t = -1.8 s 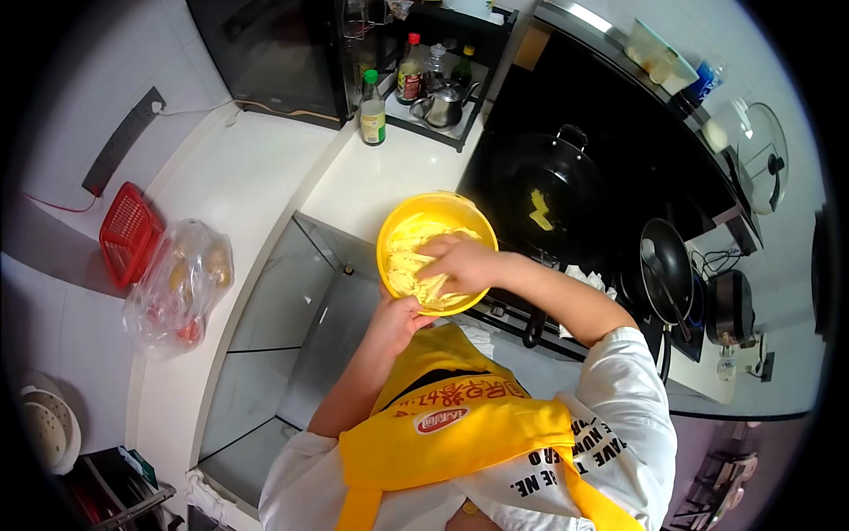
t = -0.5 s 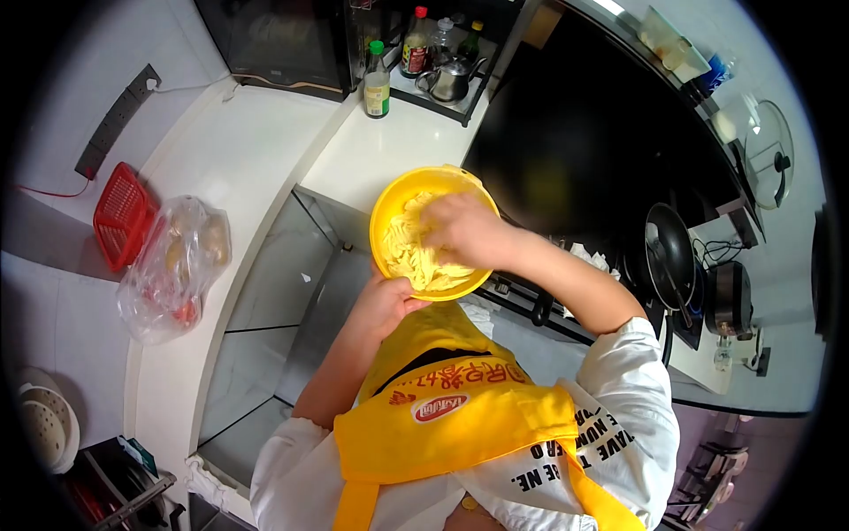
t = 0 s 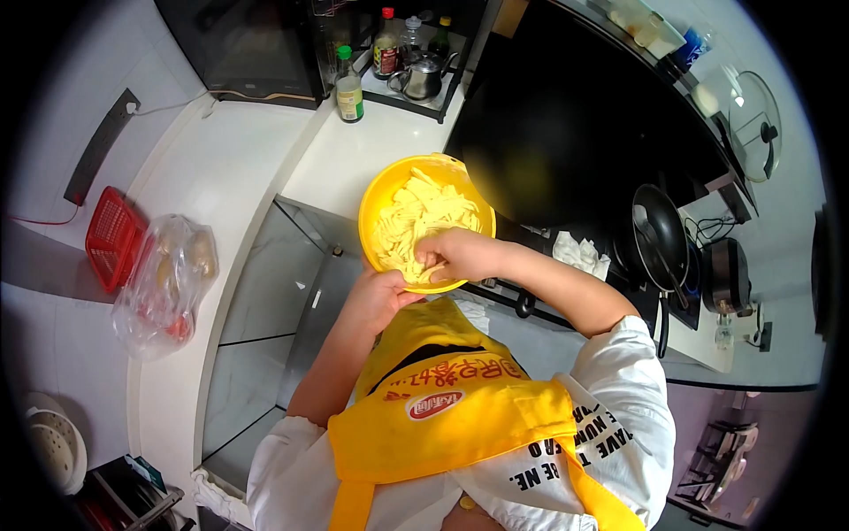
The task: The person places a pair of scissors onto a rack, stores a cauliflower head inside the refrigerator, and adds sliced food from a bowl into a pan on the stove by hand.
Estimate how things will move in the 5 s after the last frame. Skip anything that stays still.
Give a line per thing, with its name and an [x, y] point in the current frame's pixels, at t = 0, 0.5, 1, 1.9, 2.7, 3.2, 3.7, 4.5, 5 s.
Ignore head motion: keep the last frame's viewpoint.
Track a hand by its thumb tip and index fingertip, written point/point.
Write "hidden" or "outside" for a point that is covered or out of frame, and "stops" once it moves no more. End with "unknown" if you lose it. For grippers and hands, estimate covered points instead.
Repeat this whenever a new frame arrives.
left hand: [404, 281]/[403, 244] [413, 284]/[409, 245] [412, 281]/[403, 242] [413, 282]/[398, 238] [406, 279]/[383, 238] [404, 275]/[376, 235] [409, 275]/[383, 233] stops
right hand: [434, 280]/[425, 264] [449, 251]/[438, 236] [463, 258]/[459, 251] [466, 246]/[462, 235] [424, 251]/[423, 239] [443, 258]/[433, 247] [448, 258]/[436, 248] [442, 255]/[436, 245] [438, 250]/[428, 243]

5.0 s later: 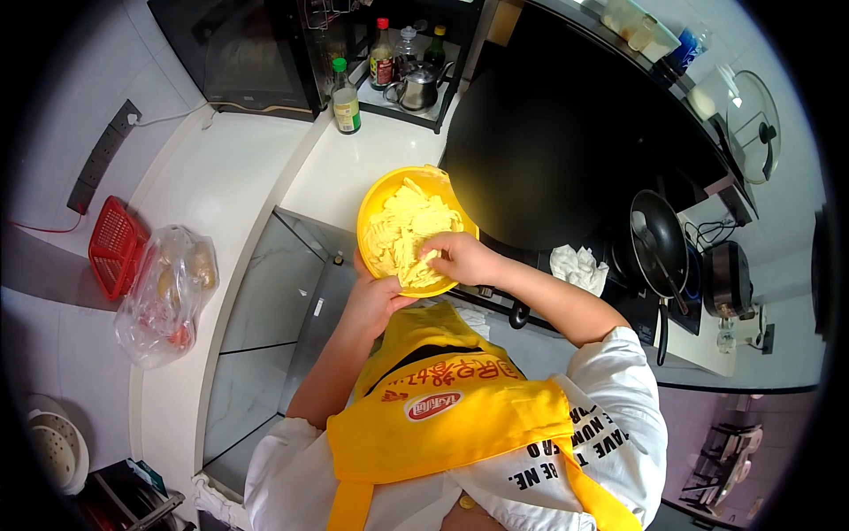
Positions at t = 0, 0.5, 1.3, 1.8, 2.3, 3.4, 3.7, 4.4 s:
yellow plastic bowl: [418, 231] [408, 232] [415, 232] [430, 234] [432, 232] [450, 237] [454, 237] [446, 237]
handful of pale yellow food strips: hidden hidden hidden [451, 207] [506, 170] hidden hidden hidden
handful of pale yellow food strips: hidden hidden hidden hidden hidden [451, 185] [479, 186] [523, 179]
left hand: [400, 286]/[377, 245] [395, 285]/[370, 247] [398, 284]/[375, 244] [412, 287]/[392, 246] [413, 286]/[392, 245] [429, 288]/[406, 246] [433, 290]/[413, 248] [428, 290]/[397, 248]
right hand: [432, 262]/[422, 256] [417, 240]/[406, 233] [540, 166]/[540, 170] [450, 225]/[447, 209] [518, 169]/[516, 170] [458, 187]/[460, 182] [483, 179]/[483, 177] [449, 239]/[440, 222]

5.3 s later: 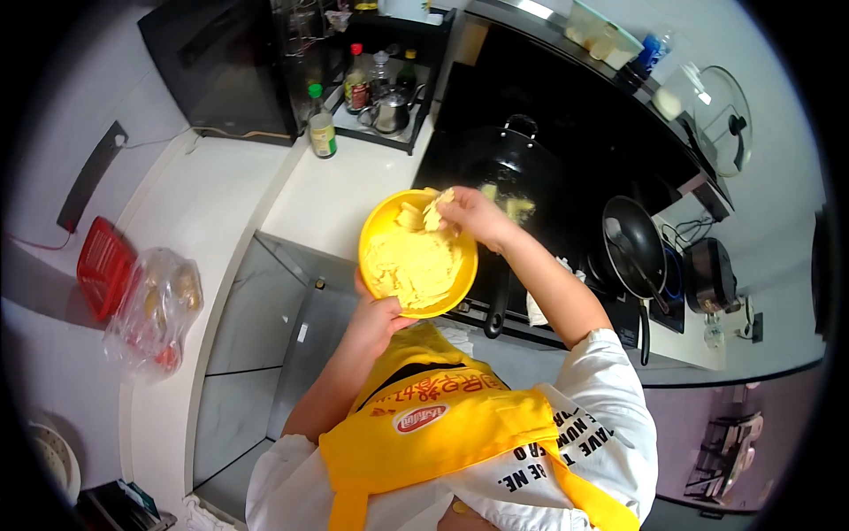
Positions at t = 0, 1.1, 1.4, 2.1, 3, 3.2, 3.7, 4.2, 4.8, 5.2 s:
yellow plastic bowl: [418, 254] [414, 257] [414, 252] [420, 239] [413, 242] [420, 243] [412, 244] [430, 243] [404, 243] [385, 235]
handful of pale yellow food strips: hidden hidden hidden hidden hidden hidden hidden [418, 208] [459, 181] [494, 178]
left hand: [400, 306]/[375, 267] [399, 311]/[370, 270] [399, 304]/[371, 266] [405, 290]/[382, 255] [405, 293]/[368, 257] [410, 296]/[376, 255] [403, 298]/[374, 259] [416, 296]/[386, 255] [399, 289]/[380, 259] [383, 270]/[371, 252]
right hand: [437, 205]/[436, 211] [415, 251]/[416, 244] [424, 222]/[423, 219] [427, 212]/[430, 202] [433, 226]/[436, 218] [435, 221]/[438, 212] [484, 181]/[486, 179] [419, 215]/[426, 206] [469, 163]/[458, 175] [494, 185]/[486, 177]

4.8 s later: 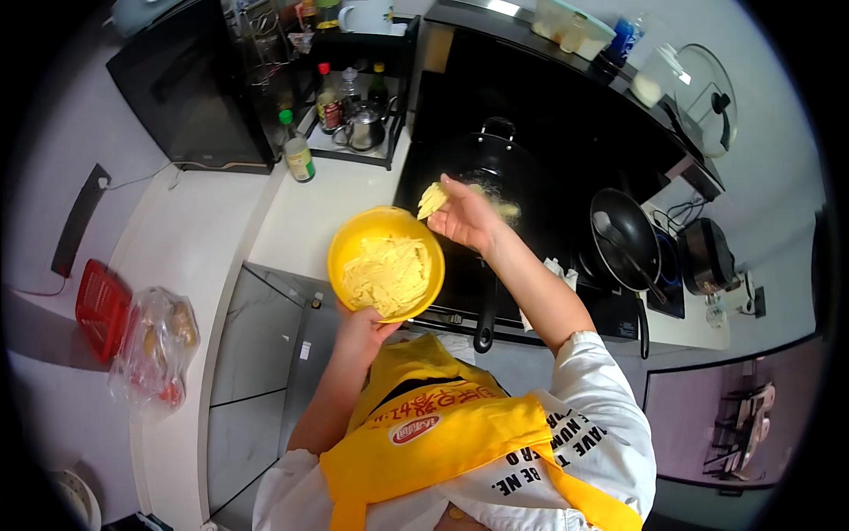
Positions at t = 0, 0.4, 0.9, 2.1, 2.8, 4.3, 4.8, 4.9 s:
yellow plastic bowl: [386, 264] [369, 255] [367, 252] [367, 252] [368, 242] [395, 243] stops
handful of pale yellow food strips: [432, 199] [472, 187] [493, 181] [501, 177] hidden hidden hidden hidden
left hand: [382, 314]/[362, 284] [368, 292]/[356, 275] [369, 298]/[357, 291] [400, 320]/[406, 321] [367, 278]/[347, 265] [389, 296]/[363, 272] stops
right hand: [441, 179]/[431, 193] [473, 195]/[464, 187] [483, 166]/[485, 168] [497, 176]/[493, 162] [375, 259]/[360, 247] [421, 256]/[391, 235] [401, 250]/[379, 227] [409, 235]/[393, 218]

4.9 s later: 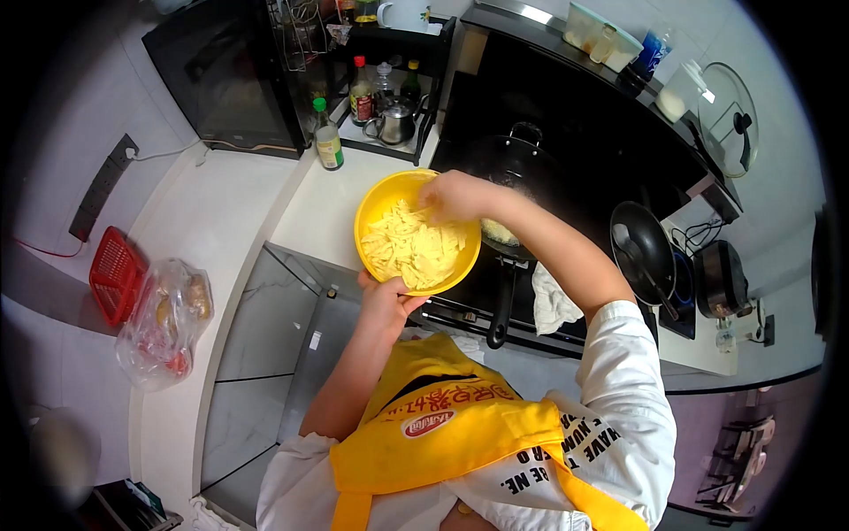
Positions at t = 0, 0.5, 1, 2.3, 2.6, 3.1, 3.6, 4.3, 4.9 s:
yellow plastic bowl: [418, 232] [419, 231] [430, 233] [421, 228] [429, 231] [438, 230] [439, 234] [430, 230] [423, 225]
left hand: [408, 284]/[380, 261] [406, 282]/[381, 259] [412, 283]/[388, 257] [409, 281]/[385, 254] [417, 280]/[391, 256] [424, 281]/[401, 255] [423, 285]/[403, 256] [417, 282]/[393, 254] [413, 275]/[388, 250]
right hand: [433, 226]/[419, 208] [428, 207]/[432, 198] [432, 241]/[419, 225] [446, 236]/[435, 220] [433, 210]/[429, 193] [417, 206]/[415, 195] [427, 232]/[417, 221] [430, 251]/[420, 236] [439, 251]/[433, 240]

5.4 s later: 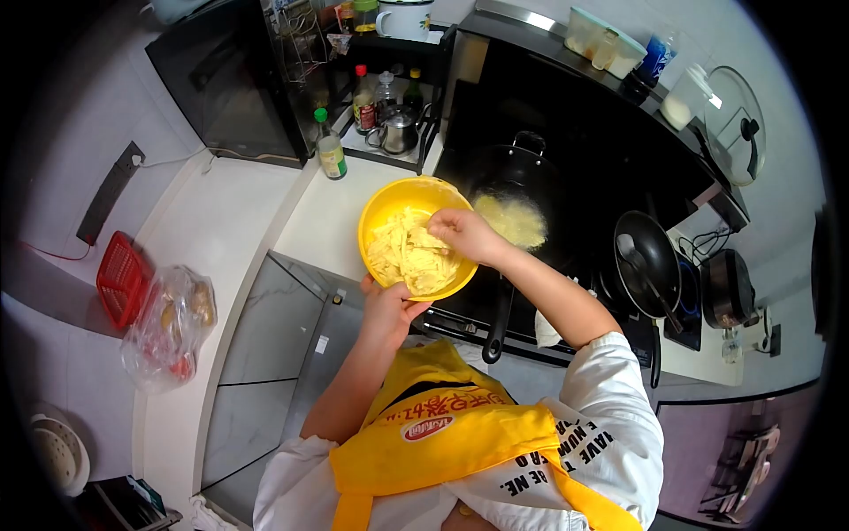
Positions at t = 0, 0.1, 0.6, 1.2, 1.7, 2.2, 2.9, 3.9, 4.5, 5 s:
yellow plastic bowl: [419, 239] [420, 239] [419, 240] [425, 246] [423, 246] [424, 253] [431, 254] [427, 251] stops
left hand: [409, 289]/[386, 265] [411, 288]/[387, 265] [410, 290]/[382, 267] [416, 297]/[392, 271] [412, 297]/[388, 272] [411, 305]/[391, 276] [413, 309]/[389, 278] [411, 303]/[387, 275] stops
right hand: [430, 236]/[430, 234] [430, 245]/[424, 231] [433, 243]/[424, 233] [436, 249]/[425, 244] [429, 231]/[425, 230] [445, 246]/[437, 238] [438, 245]/[439, 235] [496, 202]/[500, 192] [475, 199]/[475, 196] [491, 187]/[490, 174]

